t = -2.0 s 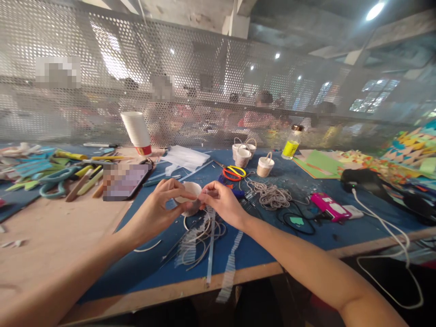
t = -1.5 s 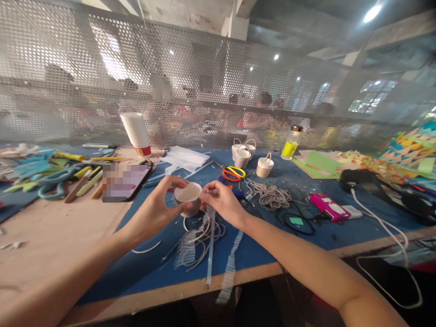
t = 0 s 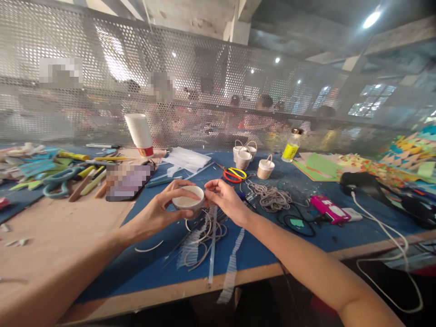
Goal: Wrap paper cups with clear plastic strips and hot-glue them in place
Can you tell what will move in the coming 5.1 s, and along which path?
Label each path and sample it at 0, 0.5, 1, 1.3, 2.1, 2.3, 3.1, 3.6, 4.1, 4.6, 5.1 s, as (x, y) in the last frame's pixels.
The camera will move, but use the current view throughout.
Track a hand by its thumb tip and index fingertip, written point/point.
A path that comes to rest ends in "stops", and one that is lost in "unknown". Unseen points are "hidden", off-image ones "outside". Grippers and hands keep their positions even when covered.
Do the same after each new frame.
small white paper cup: (189, 201) (189, 200) (188, 203) (185, 204) (173, 188) (173, 190) (181, 194) (184, 198) stops
clear ribbed plastic strip: (189, 248) (190, 248) (192, 247) (191, 247) (189, 198) (188, 201) (184, 226) (183, 229) stops
short white cord piece: (150, 249) (150, 249) (150, 249) (150, 249) (147, 250) (159, 243) (199, 221) (199, 221) (199, 219) (203, 214) (205, 215)
left hand: (194, 212)/(199, 200) (193, 209)/(198, 202) (194, 213)/(198, 205) (195, 214)/(199, 205) (183, 193)/(183, 183) (184, 195)/(185, 186) (191, 203)/(192, 193) (195, 207)/(197, 198) stops
right hand: (203, 191)/(207, 188) (204, 193)/(205, 191) (209, 191)/(206, 182) (195, 214)/(188, 204) (156, 251)/(161, 249) (150, 246)/(149, 250) (207, 202)/(202, 199) (208, 197)/(201, 200) (203, 198)/(192, 188) (211, 185)/(205, 184) (215, 180)/(211, 182)

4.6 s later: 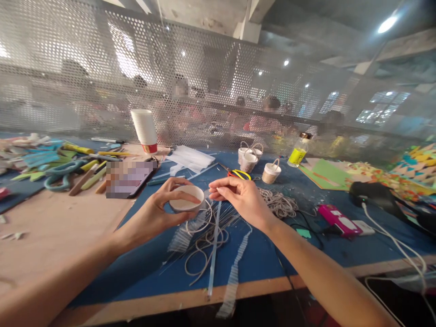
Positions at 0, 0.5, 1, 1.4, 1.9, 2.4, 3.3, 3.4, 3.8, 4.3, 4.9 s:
small white paper cup: (187, 201) (186, 200) (186, 200) (187, 202) (187, 205) (189, 208) (192, 209) (193, 209) (191, 210) (191, 207) (192, 207)
short white cord piece: (206, 220) (208, 220) (208, 220) (205, 224) (200, 229) (202, 228) (206, 223) (209, 221) (208, 224) (206, 227) (209, 222)
left hand: (198, 212)/(200, 203) (197, 213)/(199, 204) (198, 212)/(199, 204) (197, 213)/(202, 205) (198, 216)/(202, 211) (200, 222)/(198, 194) (200, 222)/(198, 193) (199, 222)/(197, 192) (199, 222)/(198, 193) (199, 220)/(195, 191) (199, 218)/(196, 191)
right hand: (216, 188)/(210, 187) (220, 183)/(216, 185) (218, 185)/(218, 183) (205, 203)/(199, 202) (203, 209)/(200, 212) (204, 213)/(200, 216) (213, 209)/(211, 214) (213, 202)/(208, 206) (202, 218)/(197, 222) (207, 212)/(202, 214) (209, 208)/(205, 210)

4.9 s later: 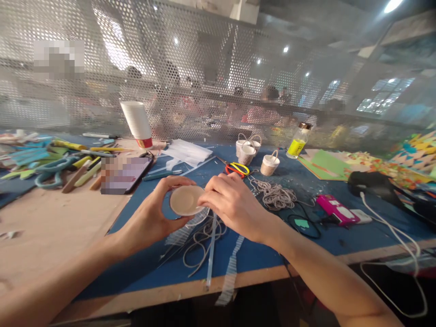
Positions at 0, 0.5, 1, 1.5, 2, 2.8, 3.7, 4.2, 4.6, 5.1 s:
small white paper cup: (187, 201) (186, 199) (186, 201) (182, 196) (183, 195) (181, 195) (163, 177) (155, 169) (152, 167) (148, 165)
clear ribbed plastic strip: (181, 235) (183, 233) (188, 230) (186, 231) (189, 230) (189, 229) (181, 209) (177, 200) (172, 199) (166, 199)
short white cord piece: (204, 216) (208, 210) (213, 175) hidden hidden hidden hidden hidden hidden hidden
left hand: (195, 212)/(191, 185) (193, 212)/(186, 180) (192, 217)/(179, 181) (190, 213)/(172, 177) (194, 218)/(178, 173) (193, 215)/(181, 177) unknown
right hand: (205, 202)/(201, 204) (209, 192)/(205, 191) (219, 174)/(215, 177) (198, 212)/(195, 167) (194, 209)/(194, 177) (192, 212)/(197, 180) (200, 227)/(200, 226) (194, 232)/(195, 228) (198, 232)/(200, 232) (202, 178)/(202, 178)

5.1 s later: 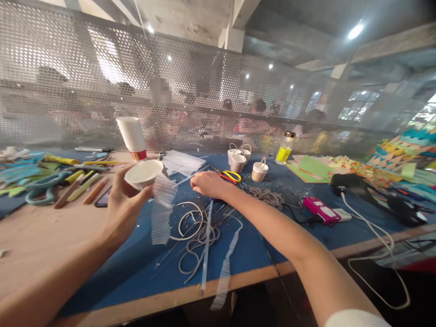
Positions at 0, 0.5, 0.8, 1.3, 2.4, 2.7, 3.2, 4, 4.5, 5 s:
small white paper cup: (145, 176) (145, 176) (149, 177) (173, 197) (178, 206) (181, 209) (179, 210) (181, 207) (181, 208) (185, 211)
clear ribbed plastic strip: (162, 207) (162, 207) (163, 207) (188, 224) (190, 241) (182, 248) (180, 248) (181, 247) (182, 247) (190, 249)
thin small stick: hidden hidden hidden (197, 191) (192, 209) (191, 214) (194, 227) (192, 224) (195, 217) (197, 216)
left hand: (158, 185)/(141, 164) (157, 183)/(141, 164) (162, 186)/(145, 164) (184, 211)/(168, 181) (186, 221)/(177, 191) (189, 221)/(182, 193) (189, 223)/(180, 194) (190, 221)/(182, 193) (191, 221)/(183, 193) (193, 228)/(188, 196)
right hand: (196, 187)/(196, 186) (200, 186)/(198, 184) (212, 189)/(210, 191) (202, 189)/(205, 189) (185, 220)/(181, 223) (182, 214)/(177, 215) (180, 223)/(176, 228) (183, 221)/(180, 225) (186, 219)/(184, 221) (188, 206)/(185, 209)

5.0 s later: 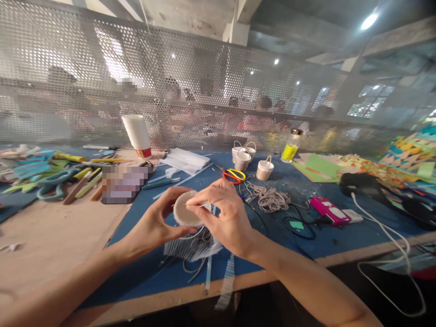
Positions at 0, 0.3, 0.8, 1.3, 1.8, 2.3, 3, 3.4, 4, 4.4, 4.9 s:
small white paper cup: (189, 210) (187, 211) (187, 208) (188, 207) (186, 204) (182, 193) (179, 193) (181, 193) (168, 183) stops
clear ribbed plastic strip: (193, 249) (193, 250) (193, 248) (195, 244) (193, 244) (191, 231) (193, 235) (188, 243) (193, 217) stops
thin small stick: (201, 216) (202, 215) (203, 214) (206, 195) (206, 196) (201, 206) hidden hidden hidden hidden hidden
left hand: (197, 227)/(192, 195) (198, 226)/(194, 198) (194, 224)/(192, 194) (184, 218)/(194, 189) (189, 221)/(194, 192) (187, 206)/(188, 189) (184, 209)/(180, 178) (189, 205)/(179, 180) (178, 190)/(173, 173) stops
right hand: (192, 205)/(189, 208) (187, 215)/(184, 220) (190, 217)/(192, 220) (204, 198)/(204, 196) (205, 199)/(204, 198) (210, 197)/(205, 197) (244, 190)/(235, 193) (189, 217)/(198, 200) (230, 183)/(229, 181) (235, 199)/(234, 190) (244, 189)/(239, 188)

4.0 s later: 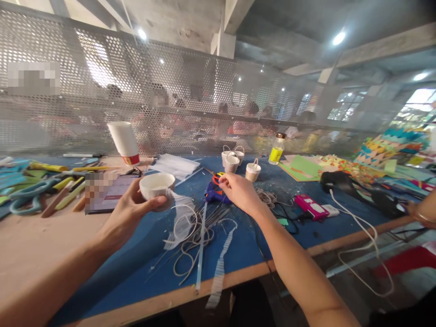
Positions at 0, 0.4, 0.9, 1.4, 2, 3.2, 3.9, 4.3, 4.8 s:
small white paper cup: (157, 189) (159, 190) (158, 190) (150, 187) (161, 193) (167, 198) (188, 231) (211, 230) (214, 217)
clear ribbed plastic strip: (183, 221) (185, 221) (185, 222) (174, 217) (179, 228) (180, 234) (173, 275) (193, 277) (199, 258)
blue hot glue gun: (215, 193) (215, 193) (215, 193) (215, 193) (213, 192) (271, 138) (265, 139) (267, 139) (269, 137)
left hand: (168, 195)/(162, 179) (168, 197)/(162, 180) (167, 196)/(161, 178) (162, 192)/(153, 173) (170, 205)/(160, 178) (174, 210)/(168, 186) (184, 256)/(203, 212) (207, 256)/(220, 209) (215, 234)/(218, 195)
right hand: (219, 186)/(218, 184) (224, 201)/(223, 193) (233, 191)/(228, 190) (203, 178)/(200, 177) (217, 198)/(214, 188) (266, 153)/(278, 139) (258, 154)/(272, 139) stops

